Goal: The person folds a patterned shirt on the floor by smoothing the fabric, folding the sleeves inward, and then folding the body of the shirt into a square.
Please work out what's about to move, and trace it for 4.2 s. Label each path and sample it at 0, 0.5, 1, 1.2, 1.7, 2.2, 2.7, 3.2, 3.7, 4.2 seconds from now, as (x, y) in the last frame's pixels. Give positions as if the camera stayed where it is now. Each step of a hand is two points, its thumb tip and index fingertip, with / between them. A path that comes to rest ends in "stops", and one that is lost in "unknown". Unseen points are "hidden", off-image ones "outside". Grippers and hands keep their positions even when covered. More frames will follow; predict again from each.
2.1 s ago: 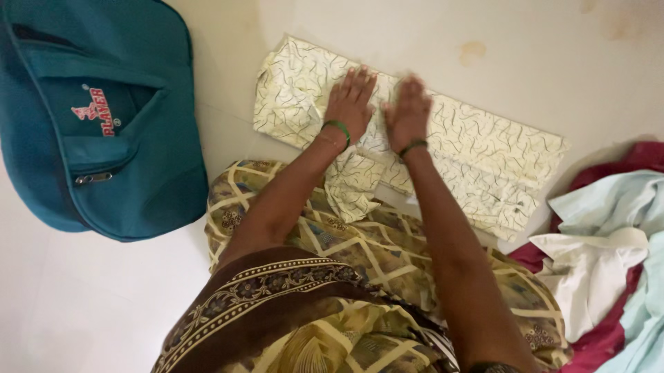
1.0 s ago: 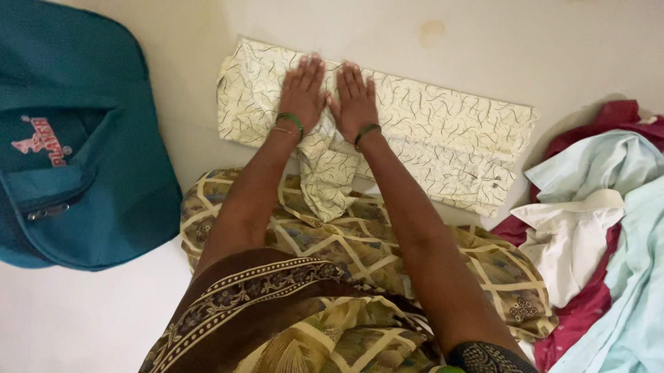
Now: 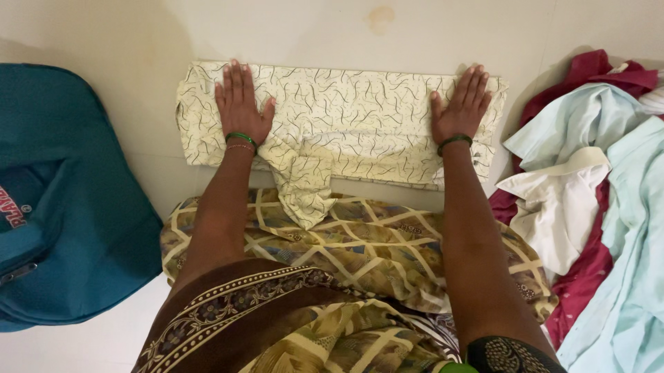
left hand: (271, 98)/(242, 65) (271, 98)/(237, 66) (271, 96)/(233, 64) (271, 95)/(234, 62) (260, 92)/(220, 65) (254, 82)/(222, 59) (309, 89)/(289, 58) (245, 84)/(217, 55) (236, 85)/(215, 51) (240, 85)/(221, 50)
right hand: (434, 90)/(473, 67) (441, 91)/(485, 72) (448, 89)/(495, 72) (448, 88)/(494, 71) (449, 90)/(494, 73) (448, 90)/(492, 74) (451, 92)/(496, 76) (448, 92)/(494, 75) (447, 90)/(491, 75) (298, 79)/(318, 44)

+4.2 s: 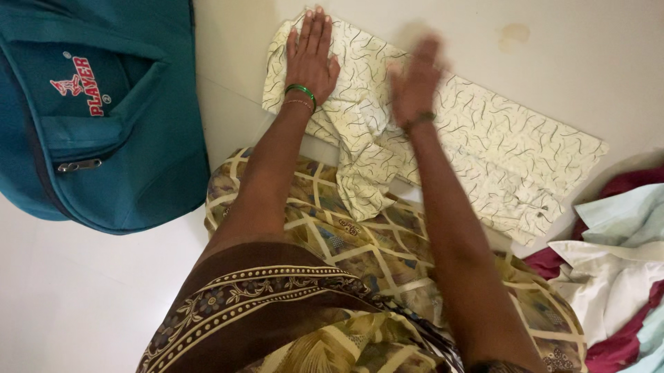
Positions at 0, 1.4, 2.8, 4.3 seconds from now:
left hand: (332, 56)/(326, 15) (327, 56)/(319, 15) (326, 55)/(320, 13) (466, 114)/(474, 80)
right hand: (392, 68)/(427, 37) (469, 93)/(510, 70) (565, 117)/(622, 110) (561, 122)/(617, 117)

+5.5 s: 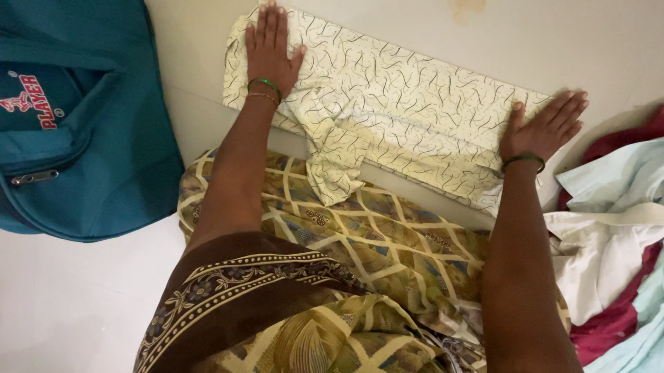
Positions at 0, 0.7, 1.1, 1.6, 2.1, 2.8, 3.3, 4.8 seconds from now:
left hand: (303, 46)/(281, 9) (280, 45)/(268, 1) (283, 48)/(284, 21) (281, 48)/(276, 8) (284, 52)/(279, 9) (277, 50)/(273, 9) (276, 52)/(270, 11) (404, 83)/(403, 48)
right hand: (518, 100)/(572, 90) (518, 100)/(573, 91) (519, 100)/(574, 91) (518, 99)/(570, 92) (316, 48)/(336, 13) (405, 72)/(440, 40) (463, 75)/(506, 52) (517, 96)/(571, 83)

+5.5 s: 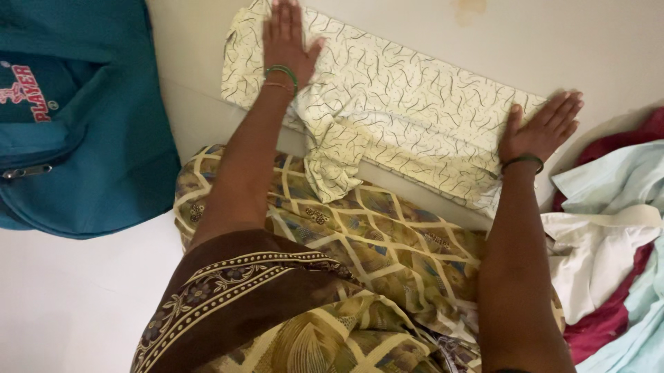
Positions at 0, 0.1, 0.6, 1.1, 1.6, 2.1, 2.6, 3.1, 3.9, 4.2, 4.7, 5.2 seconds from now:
cream patterned shirt: (384, 106) (384, 106) (384, 106) (384, 106) (384, 106) (384, 106) (384, 106) (384, 106) (384, 106) (384, 106) (393, 139) (390, 137)
left hand: (323, 37)/(295, 2) (307, 38)/(284, 3) (295, 38)/(277, 2) (297, 37)/outside (299, 33)/outside (296, 35)/outside (300, 38)/(283, 1) (301, 47)/(284, 11) (308, 118)/(304, 102) (321, 135)/(321, 132) (341, 153)/(335, 139) (356, 165)/(335, 145)
right hand: (515, 103)/(569, 92) (515, 104)/(569, 92) (518, 101)/(572, 88) (458, 64)/(506, 42) (393, 73)/(427, 38) (507, 93)/(553, 76) (531, 105)/(581, 96) (528, 112)/(579, 103) (390, 168)/(408, 141) (358, 195)/(369, 166) (370, 187)/(366, 181) (363, 195)/(358, 184)

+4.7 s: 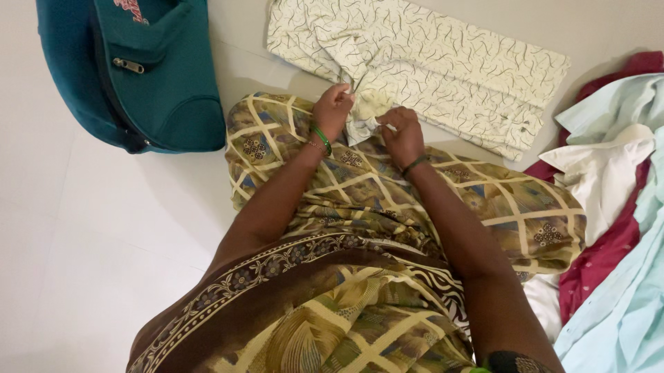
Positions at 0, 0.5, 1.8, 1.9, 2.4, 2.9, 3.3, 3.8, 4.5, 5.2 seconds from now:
cream patterned shirt: (411, 68) (407, 67) (414, 74) (412, 71) (406, 81) (407, 75) (412, 60) (421, 46) (426, 37) (417, 31)
left hand: (353, 97)/(346, 84) (367, 110)/(345, 91) (392, 164)/(397, 155) (388, 173)/(391, 160) (395, 192)/(397, 182) (338, 115)/(345, 98) (328, 88)/(345, 62) (322, 61)/(338, 50) (326, 6)/outside outside
right hand: (384, 128)/(380, 123) (377, 136)/(372, 125) (419, 181)/(403, 186) (414, 185)/(399, 173) (417, 182)/(406, 180) (442, 181)/(442, 168) (511, 150)/(524, 138) (492, 197)/(486, 172) (582, 76)/(582, 80) (553, 53)/(557, 46)

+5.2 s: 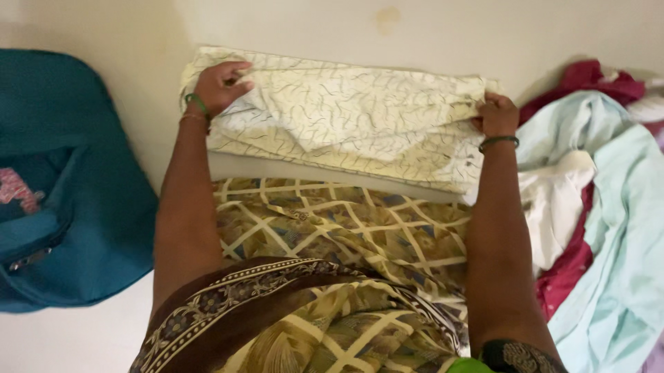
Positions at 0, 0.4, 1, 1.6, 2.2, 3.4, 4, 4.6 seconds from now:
cream patterned shirt: (342, 116) (343, 116) (339, 125) (333, 121) (333, 122) (332, 123) (320, 119) (328, 128)
left hand: (250, 84)/(248, 66) (243, 70)/(244, 53) (247, 68)/(248, 50) (243, 68)/(245, 52) (238, 57)/(240, 49) (236, 57)/(233, 45) (240, 105)/(239, 86) (261, 91)/(268, 57)
right hand: (479, 104)/(482, 96) (491, 100)/(495, 88) (366, 154)/(362, 151) (308, 152)/(316, 149) (309, 147)/(311, 153) (341, 163)/(339, 152) (459, 104)/(459, 93) (465, 164)/(461, 163)

